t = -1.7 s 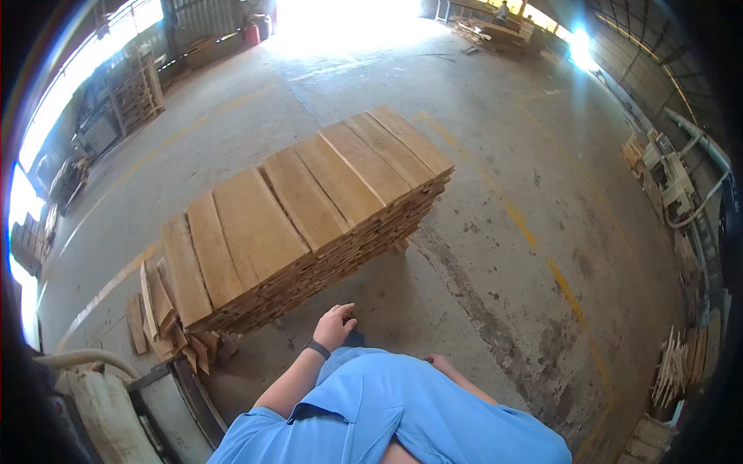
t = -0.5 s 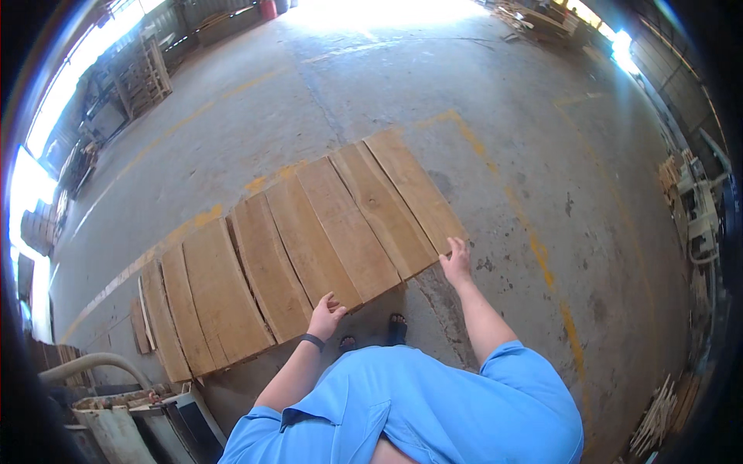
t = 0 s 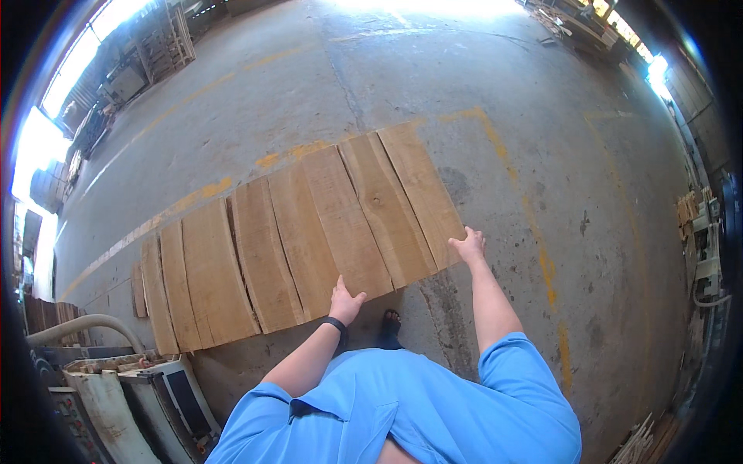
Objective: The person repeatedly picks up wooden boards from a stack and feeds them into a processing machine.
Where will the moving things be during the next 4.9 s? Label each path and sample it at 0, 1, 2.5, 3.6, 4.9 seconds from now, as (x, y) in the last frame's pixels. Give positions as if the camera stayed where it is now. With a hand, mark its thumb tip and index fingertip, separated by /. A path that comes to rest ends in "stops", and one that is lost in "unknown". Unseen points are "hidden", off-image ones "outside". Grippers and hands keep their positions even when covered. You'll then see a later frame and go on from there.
pinkish-brown wooden board: (347, 224) (331, 235) (244, 394) outside (172, 461)
knotted pale-edged wooden board: (385, 209) (378, 231) (346, 363) (181, 432) (154, 420)
light tan wooden board: (421, 195) (422, 224) stops
left hand: (363, 294)/(338, 276) (329, 307)/(337, 307) (263, 434)/(267, 415) outside (215, 452)/(196, 452)
right hand: (450, 243)/(468, 227) (406, 304)/(398, 302) (391, 396)/(393, 370) (216, 436)/(212, 426) (191, 419)/(178, 423)

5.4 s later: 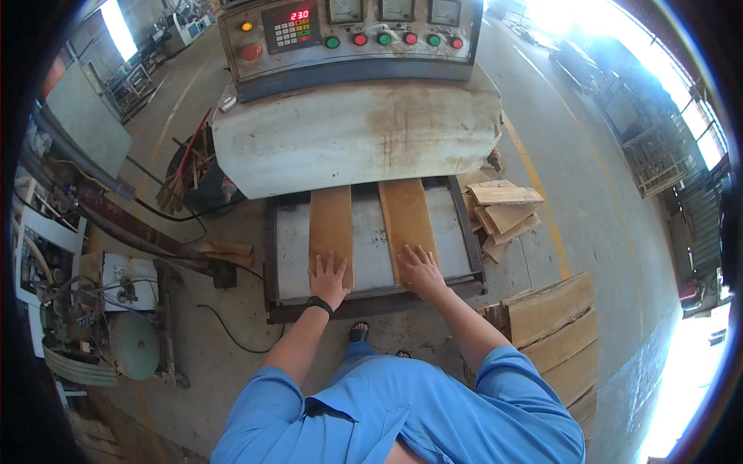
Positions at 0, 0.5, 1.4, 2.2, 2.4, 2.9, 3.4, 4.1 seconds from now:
pinkish-brown wooden board: (331, 232) (328, 205) (333, 211) (333, 211) hidden hidden hidden hidden
knotted pale-edged wooden board: (409, 226) (402, 208) (405, 207) (405, 207) (405, 207) hidden hidden hidden
left hand: (349, 291)/(344, 259) (348, 262)/(344, 232) (395, 336)/(405, 316) outside outside outside (506, 442)/(514, 423) (516, 436)/(510, 433)
right hand: (410, 285)/(400, 255) (402, 263)/(395, 234) (425, 382)/(434, 376) outside outside outside outside outside

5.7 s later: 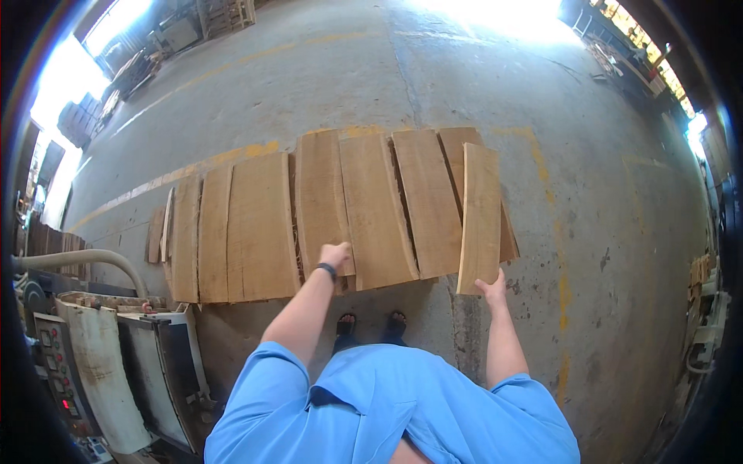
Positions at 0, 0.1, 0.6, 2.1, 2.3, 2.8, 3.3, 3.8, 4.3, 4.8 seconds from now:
light tan wooden board: (481, 217) (482, 224) (462, 229) (366, 254) (361, 258) (261, 315) (181, 407) (147, 448) (151, 444) (165, 435)
dark brown wooden board: (457, 168) (457, 168) (457, 168) (473, 266) (454, 297) (441, 313) (326, 336) (189, 373) (164, 387) (161, 367)
left hand: (345, 244)/(336, 244) (383, 247)/(362, 235) (423, 261)/(421, 265) (324, 270)/(327, 278) (326, 273)/(333, 286) (292, 324)/(295, 334) (223, 407)/(225, 411) (183, 440)/(182, 440) (186, 445)/(183, 435) outside/(214, 461)
right hand: (478, 283)/(498, 268) (478, 286)/(496, 271) (440, 292)/(447, 285) (481, 321)/(480, 318) (452, 342)/(448, 336) (443, 338)/(449, 331) (367, 369)/(372, 353) (231, 387)/(236, 371) (191, 387)/(196, 377) (193, 365)/(191, 348)

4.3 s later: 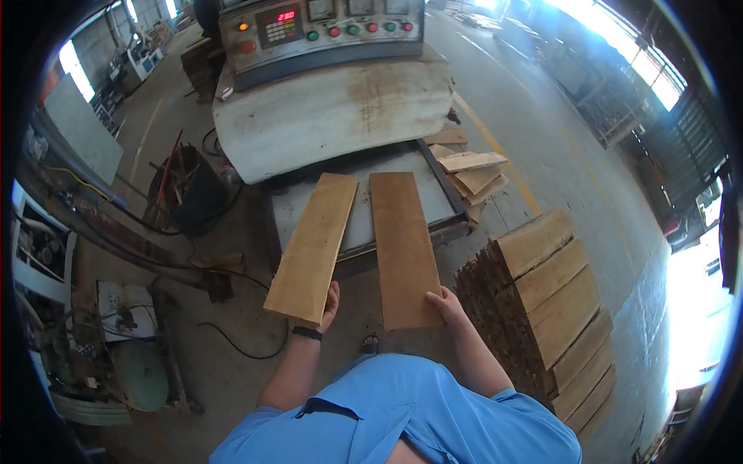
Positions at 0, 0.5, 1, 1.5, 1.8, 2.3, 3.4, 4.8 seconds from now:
light tan wooden board: (315, 246) (309, 248) (347, 223) (354, 208) (343, 189) (335, 170) (342, 172) hidden
dark brown wooden board: (405, 249) (396, 222) (392, 214) (395, 200) (387, 188) (381, 176) (380, 163) (380, 163)
left hand: (306, 284)/(323, 278) (262, 313)/(268, 305) (359, 302)/(354, 300) (363, 285)/(356, 262) (351, 254)/(345, 232) (343, 230)/(337, 209) (417, 292)/(422, 278) (486, 258)/(500, 236)
right hand: (426, 294)/(427, 289) (419, 269)/(430, 258) (423, 288)/(414, 258) (424, 259)/(414, 235) (415, 237)/(404, 213) (407, 213)/(396, 194) (444, 348)/(453, 340) (509, 310)/(523, 298)

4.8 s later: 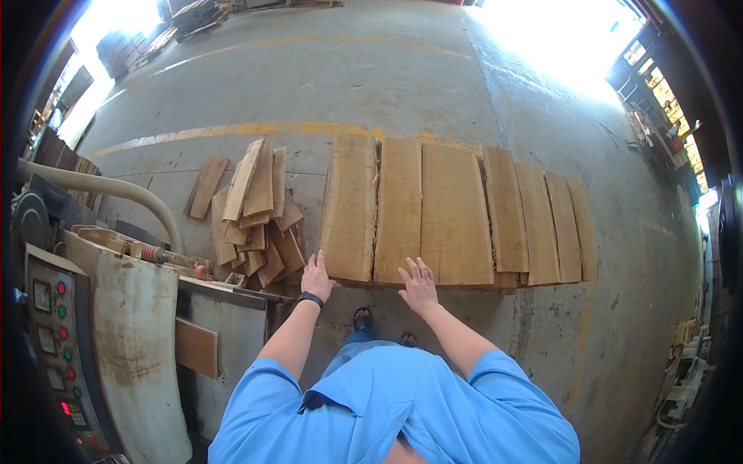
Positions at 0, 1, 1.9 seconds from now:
rough-edged tan wooden board: (349, 208) (340, 196) (383, 212)
golden-brown wooden board: (398, 210) (390, 204) (464, 243)
left hand: (333, 283)/(320, 252) (318, 251)/(307, 243) (372, 281)/(370, 273)
right hand: (403, 292)/(402, 269) (392, 257)/(413, 251) (492, 299)/(491, 291)

